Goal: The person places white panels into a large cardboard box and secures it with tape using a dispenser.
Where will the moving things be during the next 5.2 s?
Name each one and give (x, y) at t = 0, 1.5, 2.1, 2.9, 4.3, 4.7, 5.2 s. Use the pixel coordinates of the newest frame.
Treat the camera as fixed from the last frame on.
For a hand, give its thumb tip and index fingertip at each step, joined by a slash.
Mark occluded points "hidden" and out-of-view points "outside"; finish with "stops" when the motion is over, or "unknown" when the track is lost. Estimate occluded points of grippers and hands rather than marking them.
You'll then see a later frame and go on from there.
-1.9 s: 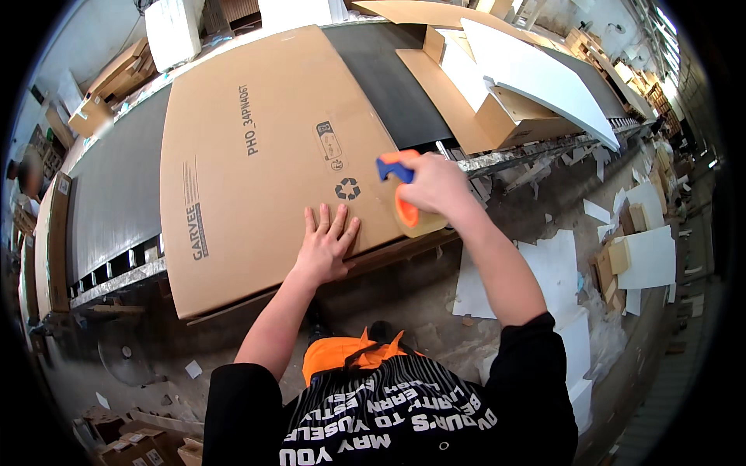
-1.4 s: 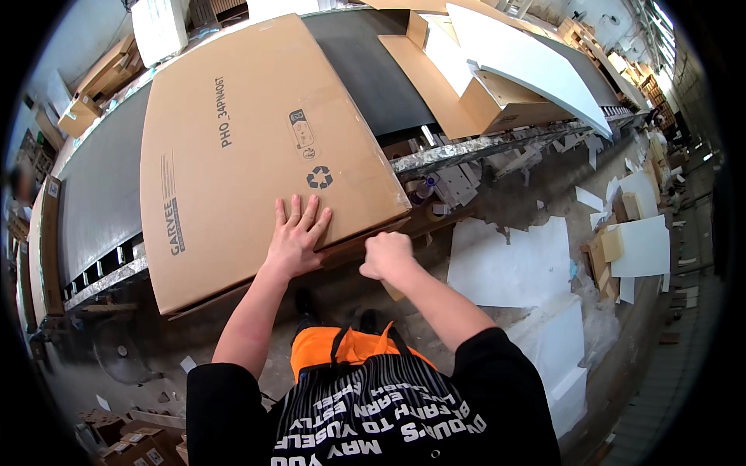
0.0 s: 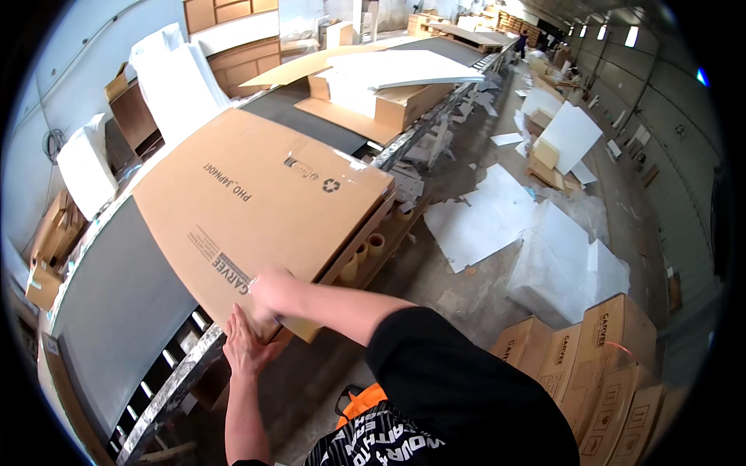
orange and blue tape dispenser: (291, 320) (421, 257) (347, 277) (233, 431) (202, 390) (257, 403) (181, 403)
left hand: (280, 343)/(234, 306) (372, 224)/(356, 203) (363, 232)/(365, 232) (251, 387)/(252, 380) (230, 384)/(258, 370) (230, 387)/(256, 379) (225, 391)/(238, 391)
right hand: (273, 314)/(273, 306) (430, 254)/(406, 239) (358, 278)/(360, 256) (236, 441)/(246, 412) (206, 403)/(202, 382) (259, 413)/(259, 389) (188, 408)/(179, 396)

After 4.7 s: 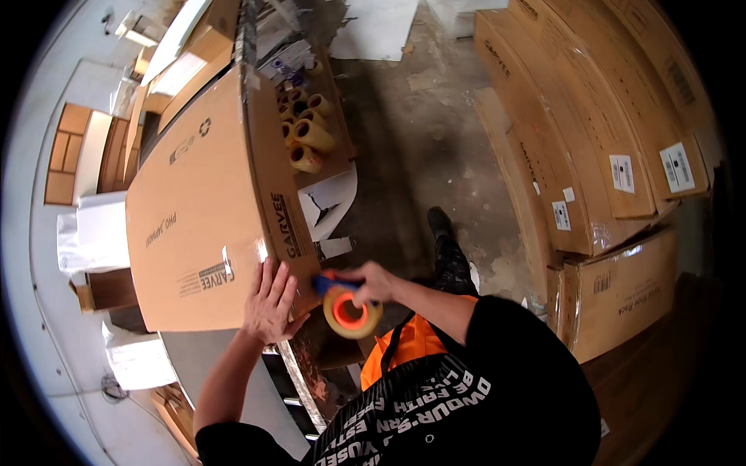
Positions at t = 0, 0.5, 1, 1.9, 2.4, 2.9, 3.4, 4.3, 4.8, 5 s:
orange and blue tape dispenser: (347, 305) (307, 382) (379, 169) (289, 76) (308, 87) (360, 89) (285, 54) (286, 44) (286, 85) (266, 104)
left hand: (306, 315)/(297, 277) (305, 324)/(311, 311) (303, 227)/(297, 216) (242, 89)/(232, 93) (246, 99)/(246, 105) (247, 102)/(247, 107) (243, 105)/(229, 97) (248, 79)/(249, 77) (282, 134)/(235, 131) (281, 123)/(231, 131)
right hand: (357, 312)/(337, 292) (315, 380)/(301, 378) (393, 172)/(363, 150) (288, 72)/(271, 95) (307, 82)/(292, 107) (354, 83)/(346, 108) (292, 41)/(274, 63) (290, 29)/(273, 54) (288, 70)/(279, 89) (267, 93)/(258, 108)

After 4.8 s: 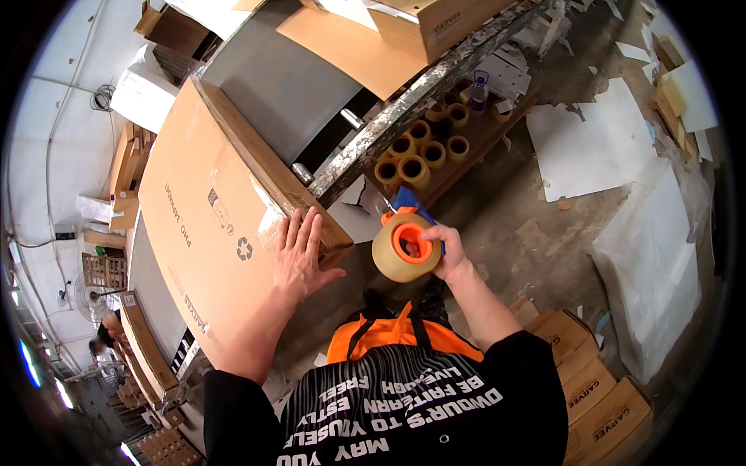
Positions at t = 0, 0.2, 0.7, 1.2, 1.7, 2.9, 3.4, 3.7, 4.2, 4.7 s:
orange and blue tape dispenser: (406, 239) (380, 205) (352, 309) (363, 225) (313, 320) (344, 310) (369, 304) (393, 290) (308, 268) (251, 225)
closed Garvee cardboard box: (216, 221) (216, 221) (216, 221) (216, 221) (216, 221) (216, 221) (216, 221) (192, 253) (189, 236) (178, 212)
left hand: (340, 275)/(315, 215) (348, 276)/(311, 215) (339, 269)/(309, 221) (331, 286)/(288, 225) (323, 284)/(287, 228) (313, 264)/(315, 245) (321, 253)/(316, 247) (321, 300)/(324, 279) (240, 338)/(230, 335) (204, 304)/(203, 303)
right hand: (427, 232)/(403, 219) (393, 200)/(375, 185) (350, 313)/(337, 297) (374, 224)/(349, 205) (326, 322)/(317, 312) (346, 323)/(346, 299) (375, 318)/(375, 303) (396, 299)/(398, 258) (318, 278)/(308, 243) (260, 231)/(253, 206)

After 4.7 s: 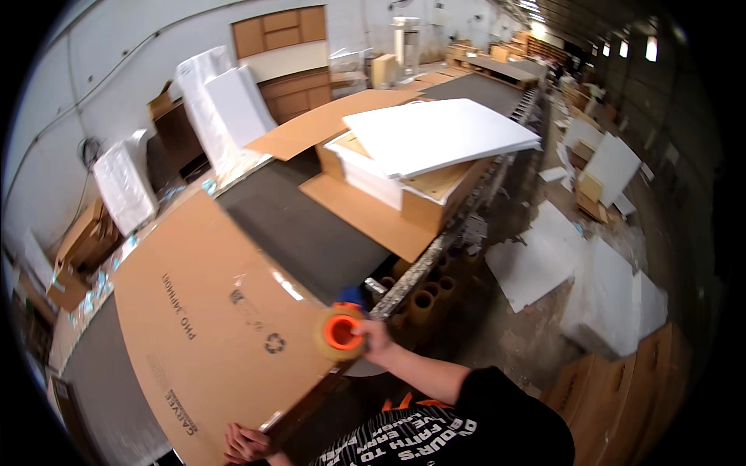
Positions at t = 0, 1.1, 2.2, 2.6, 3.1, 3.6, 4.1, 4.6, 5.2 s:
orange and blue tape dispenser: (343, 327) (537, 303) (527, 139) (498, 126) (496, 130) (487, 136) (486, 138) (499, 138) (547, 192)
closed Garvee cardboard box: (210, 309) (231, 253) stops
white foam panel: (437, 132) (437, 132) (450, 143) (452, 131) (448, 116) (429, 138) (433, 134) (454, 121) (492, 80)
left hand: (239, 422)/(231, 422) (354, 192)/(333, 202) (369, 239)/(362, 249) (390, 216)/(376, 217) (395, 203)/(373, 204) (374, 227)/(359, 230) (408, 210)/(381, 225) (423, 195)/(400, 191) (458, 102)/(457, 102)
right hand: (361, 330)/(343, 310) (549, 306)/(540, 298) (538, 140)/(526, 128) (504, 127)/(497, 124) (501, 129)/(495, 128) (493, 134)/(489, 133) (492, 137)/(490, 137) (511, 139)/(502, 135) (557, 191)/(546, 186)

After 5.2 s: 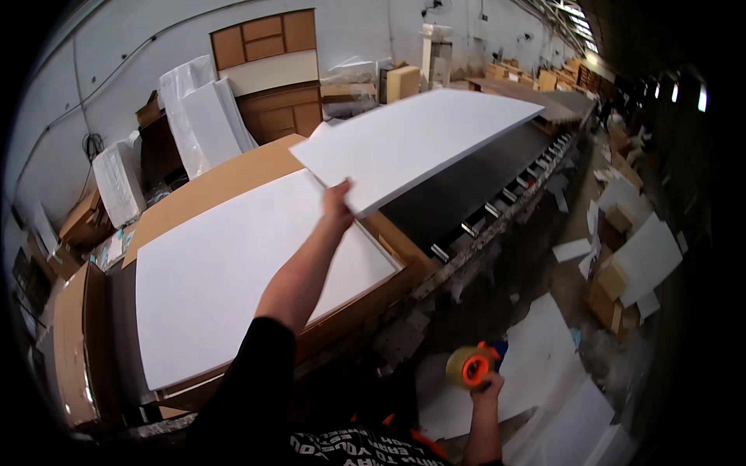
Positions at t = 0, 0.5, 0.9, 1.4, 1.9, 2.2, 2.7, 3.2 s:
orange and blue tape dispenser: (474, 366) (466, 396) (454, 322) (406, 251) (399, 253) stops
white foam panel: (414, 140) (476, 167) stops
white foam panel: (239, 274) (239, 274) (239, 274) (239, 274) (241, 279) (218, 240) (228, 264) (228, 293)
left hand: (343, 182)/(347, 181) (433, 209)/(417, 198) (284, 323)/(264, 286) (181, 370)/(161, 361) (144, 370)/(132, 378) (91, 341)/(93, 347) (113, 366)/(109, 369) (160, 395)/(146, 397)
right hand: (486, 377)/(480, 353) (477, 391)/(472, 377) (465, 330)/(459, 312) (406, 248)/(420, 241) (366, 266)/(373, 254) (355, 174)/(363, 162) (362, 227)/(371, 212) (356, 290)/(372, 269)

